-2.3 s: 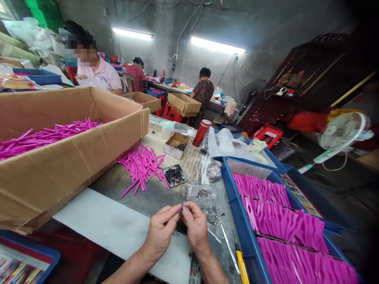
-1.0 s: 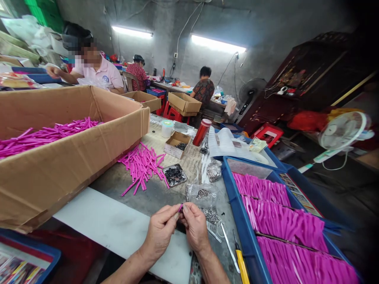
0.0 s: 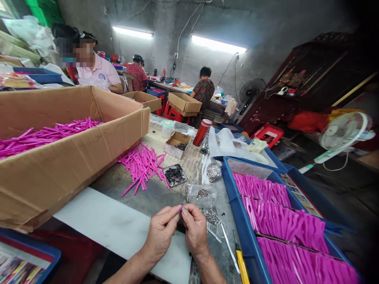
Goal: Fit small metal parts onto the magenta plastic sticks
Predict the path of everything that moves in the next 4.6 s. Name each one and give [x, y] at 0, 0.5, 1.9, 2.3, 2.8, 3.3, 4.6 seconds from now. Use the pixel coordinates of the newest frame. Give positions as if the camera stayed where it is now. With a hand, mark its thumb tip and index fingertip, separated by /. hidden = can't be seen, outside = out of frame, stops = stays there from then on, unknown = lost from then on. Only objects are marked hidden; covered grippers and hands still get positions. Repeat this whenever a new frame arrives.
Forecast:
magenta plastic stick: [181, 207] [181, 208] [180, 205] [181, 205] [181, 205] [180, 205] [160, 197]
small silver metal part: [183, 207] [183, 208] [182, 204] [183, 204] [183, 203] [184, 205] [169, 217]
left hand: [179, 216]/[185, 207] [180, 216]/[186, 208] [180, 212]/[185, 206] [179, 212]/[185, 206] [180, 211]/[186, 206] [179, 211]/[184, 204] [158, 204]/[162, 197]
right hand: [183, 210]/[181, 214] [185, 208]/[181, 212] [184, 204]/[181, 208] [183, 207]/[179, 209] [184, 206]/[181, 208] [188, 203]/[185, 209] [172, 216]/[168, 218]

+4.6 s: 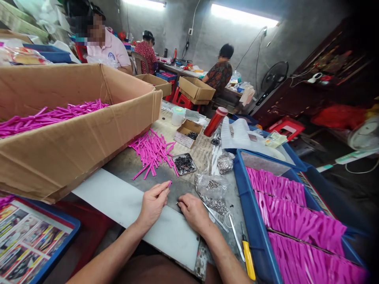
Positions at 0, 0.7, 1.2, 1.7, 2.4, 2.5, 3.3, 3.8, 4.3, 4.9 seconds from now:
magenta plastic stick: [170, 184] [168, 187] [167, 188] [168, 189] [178, 193] [180, 196] [182, 196] stops
small silver metal part: [177, 203] hidden hidden hidden [182, 196] [182, 195] [185, 195] hidden hidden hidden
left hand: [169, 190]/[172, 183] [166, 194]/[171, 186] [165, 196]/[170, 188] [166, 196]/[171, 188] [174, 202]/[180, 193] [177, 203]/[183, 194] [180, 204]/[188, 196] stops
right hand: [180, 203]/[176, 203] [183, 204]/[177, 207] [180, 202]/[176, 204] [180, 201]/[177, 203] [184, 196]/[184, 198] stops

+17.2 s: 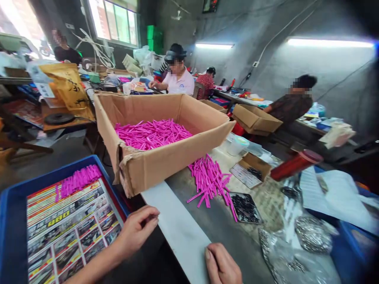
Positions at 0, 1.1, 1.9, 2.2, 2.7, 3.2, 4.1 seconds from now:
magenta plastic stick: hidden [220, 245] [236, 224] [232, 220] [230, 220] [230, 220] [233, 214]
left hand: [156, 218]/[160, 218] [214, 244]/[213, 254] [242, 217]/[239, 215] [245, 215]/[241, 212] [241, 214]/[239, 218] stops
right hand: [209, 253]/[205, 257] [232, 246]/[226, 235] [269, 247]/[261, 239] [280, 227]/[271, 223] [248, 208]/[243, 209] [249, 210]/[245, 211] [244, 211]/[243, 218]

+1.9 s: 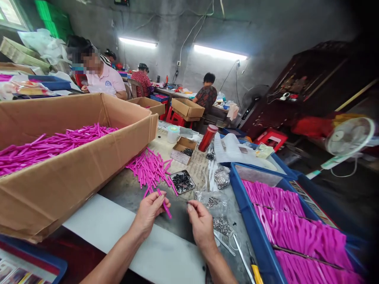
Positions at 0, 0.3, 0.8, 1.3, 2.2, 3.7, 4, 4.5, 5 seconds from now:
magenta plastic stick: [164, 204] [165, 202] [165, 202] [164, 202] [167, 195] stops
left hand: [166, 196]/[167, 195] [171, 192]/[173, 191] [170, 193]/[173, 196] stops
right hand: [189, 206]/[186, 203] [194, 188]/[191, 188] [183, 184]/[181, 187] [184, 185]/[182, 187] [173, 189]/[174, 194] [171, 191]/[173, 193] [172, 191]/[173, 193] [173, 189]/[173, 191] [192, 191]/[191, 191]

